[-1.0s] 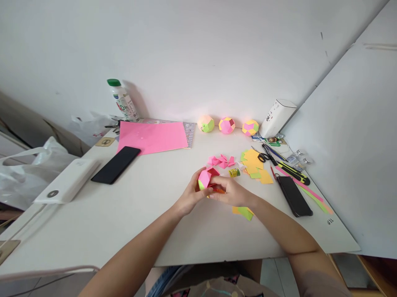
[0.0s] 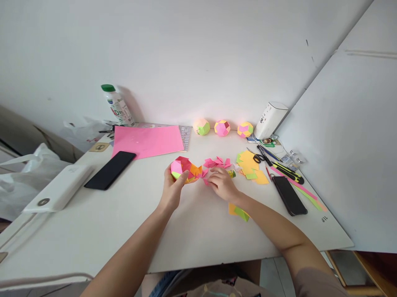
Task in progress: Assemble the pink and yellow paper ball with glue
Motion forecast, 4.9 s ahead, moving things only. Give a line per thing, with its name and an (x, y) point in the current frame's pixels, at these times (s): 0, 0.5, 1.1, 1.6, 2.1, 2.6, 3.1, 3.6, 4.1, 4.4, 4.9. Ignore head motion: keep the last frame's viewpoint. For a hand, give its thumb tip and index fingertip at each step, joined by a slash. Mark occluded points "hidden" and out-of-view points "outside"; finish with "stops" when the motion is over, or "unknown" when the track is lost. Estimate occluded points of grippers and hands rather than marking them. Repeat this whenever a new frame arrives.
pink and yellow unfinished paper ball: (182, 170) (196, 177) (200, 180) (201, 181) (201, 181) (203, 182) (205, 183) (204, 183) (204, 184) (205, 184) (208, 174)
folded pink paper module: (205, 175) (216, 172) (210, 181) (210, 183) (210, 184) (208, 185) (205, 189) (204, 189) (206, 191) (206, 192) (211, 183)
left hand: (187, 170)/(179, 162) (200, 179)/(190, 166) (205, 189)/(194, 166) (206, 192)/(196, 167) (206, 192)/(196, 167) (202, 192)/(199, 167) (200, 190)/(200, 169) (196, 189)/(200, 169) (199, 190)/(203, 172) (202, 191)/(204, 173) (210, 188)/(211, 196)
right hand: (209, 180)/(205, 184) (218, 170)/(217, 167) (212, 179)/(211, 177) (213, 180)/(211, 177) (212, 181)/(210, 178) (209, 182)/(209, 179) (205, 185)/(205, 184) (205, 185)/(205, 185) (204, 187)/(206, 185) (205, 186)/(209, 185) (210, 179)/(215, 179)

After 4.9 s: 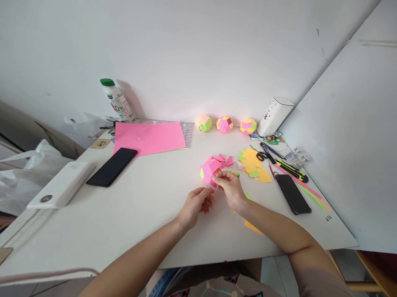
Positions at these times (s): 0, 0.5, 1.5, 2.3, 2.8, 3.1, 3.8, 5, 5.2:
pink and yellow unfinished paper ball: (210, 172) (206, 174) (195, 171) (203, 175) (203, 175) (203, 175) (200, 175) (183, 166) (182, 165)
small glue bottle with yellow label: (235, 174) (235, 174) (229, 176) (226, 181) (228, 182) (227, 180) (239, 171) (240, 163) (240, 164)
folded pink paper module: (213, 181) (204, 184) (192, 176) (202, 184) (202, 184) (202, 184) (197, 181) hidden hidden
left hand: (213, 187)/(213, 195) (206, 180)/(209, 182) (191, 172)/(191, 172) (202, 179)/(202, 180) (201, 179)/(203, 179) (202, 179)/(203, 178) (197, 176)/(198, 173) (176, 165)/(177, 166) (175, 165)/(174, 169)
right hand: (212, 177)/(217, 177) (208, 184)/(209, 182) (235, 180)/(227, 174) (231, 182)/(219, 176) (231, 184)/(220, 179) (230, 183)/(218, 177) (240, 178)/(233, 168) (240, 172)/(240, 159) (245, 170)/(243, 167)

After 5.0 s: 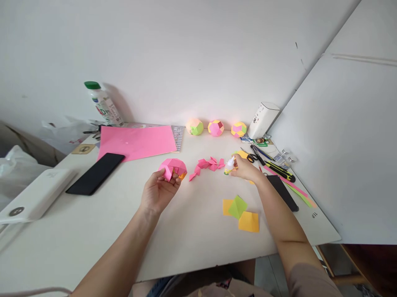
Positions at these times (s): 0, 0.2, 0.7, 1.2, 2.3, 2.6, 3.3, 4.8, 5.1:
pink and yellow unfinished paper ball: (172, 170) (171, 169) (174, 171) (183, 175) (189, 175) (190, 175) (192, 179) (193, 182) (192, 183)
folded pink paper module: (192, 177) (192, 177) (192, 180) (204, 180) (201, 185) (201, 186) (201, 187) (202, 191) (200, 191)
left hand: (166, 169)/(166, 170) (164, 169)/(163, 173) (169, 171)/(167, 174) (179, 175)/(180, 174) (186, 176)/(188, 174) (187, 177)/(189, 175) (191, 180)/(194, 178) (200, 187)/(202, 185) (199, 187)/(200, 187)
right hand: (231, 174)/(231, 161) (235, 171)/(234, 169) (196, 189)/(191, 187) (204, 178)/(200, 179) (199, 187)/(206, 182) (200, 183)/(202, 181) (200, 185)/(201, 181) (200, 185)/(204, 184) (201, 180)/(201, 183)

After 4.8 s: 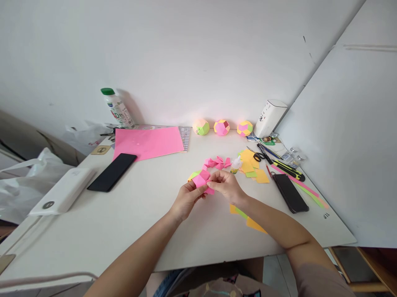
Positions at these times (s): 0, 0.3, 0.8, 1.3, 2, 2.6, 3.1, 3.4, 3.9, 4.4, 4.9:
pink and yellow unfinished paper ball: (200, 181) (199, 181) (199, 180) (203, 183) (205, 185) stops
small glue bottle with yellow label: (236, 165) (236, 165) (236, 165) (235, 160) (227, 181) (226, 184) (224, 183) (224, 182) (224, 183) (226, 183) (230, 176)
folded pink paper module: (209, 189) (208, 189) (206, 189) (206, 192) (209, 196) stops
left hand: (208, 186)/(209, 184) (207, 185)/(207, 185) (204, 183)/(206, 182) (205, 187)/(207, 184) (208, 190)/(212, 185) stops
right hand: (207, 183)/(211, 182) (208, 179)/(208, 181) (238, 165)/(242, 148) (233, 166)/(230, 159) (226, 190)/(220, 175) (222, 195)/(217, 173) (220, 193)/(217, 174) (221, 193)/(218, 175) (220, 192)/(219, 176) (220, 193)/(219, 178) (226, 181)/(229, 171)

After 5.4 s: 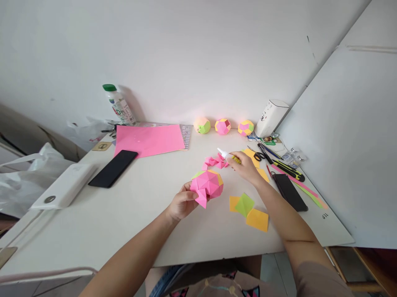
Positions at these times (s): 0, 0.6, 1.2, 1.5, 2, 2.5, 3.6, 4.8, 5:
pink and yellow unfinished paper ball: (207, 186) (205, 180) (196, 173) (202, 172) (208, 187) (203, 187) stops
small glue bottle with yellow label: (231, 158) (221, 167) (221, 167) (221, 167) (221, 167) (221, 167) (238, 144) (227, 161) (224, 164)
folded pink paper module: (202, 200) (206, 190) (207, 181) (212, 177) hidden hidden hidden hidden hidden
left hand: (198, 196)/(199, 196) (203, 186)/(206, 182) (205, 182)/(207, 177) (213, 191)/(215, 188) (200, 174)/(206, 173) (200, 173)/(205, 179) stops
right hand: (227, 158)/(227, 156) (219, 167)/(226, 181) (207, 180)/(205, 182) (214, 171)/(216, 174) (218, 182)/(220, 182) (223, 164)/(227, 163) (243, 150)/(242, 142) (226, 162)/(227, 159) (224, 166)/(223, 163)

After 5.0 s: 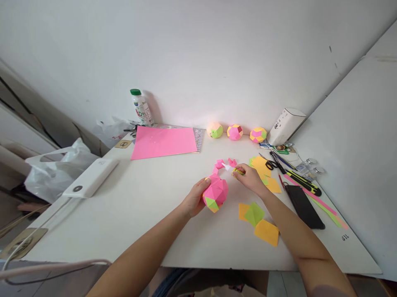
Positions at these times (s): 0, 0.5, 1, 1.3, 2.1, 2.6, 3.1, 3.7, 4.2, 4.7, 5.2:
left hand: (211, 177)/(218, 184) (212, 179)/(218, 187) (214, 186)/(221, 182) (213, 183)/(219, 179) (219, 187)/(222, 179) (217, 190)/(219, 177) (218, 192)/(214, 173) (216, 191)/(215, 173) (216, 191)/(216, 173) (216, 192)/(213, 171) (216, 194)/(210, 170)
right hand: (234, 172)/(234, 169) (234, 173)/(234, 170) (231, 177)/(229, 182) (225, 189)/(224, 187) (229, 185)/(233, 188) (230, 185)/(236, 190) (229, 187)/(236, 191) stops

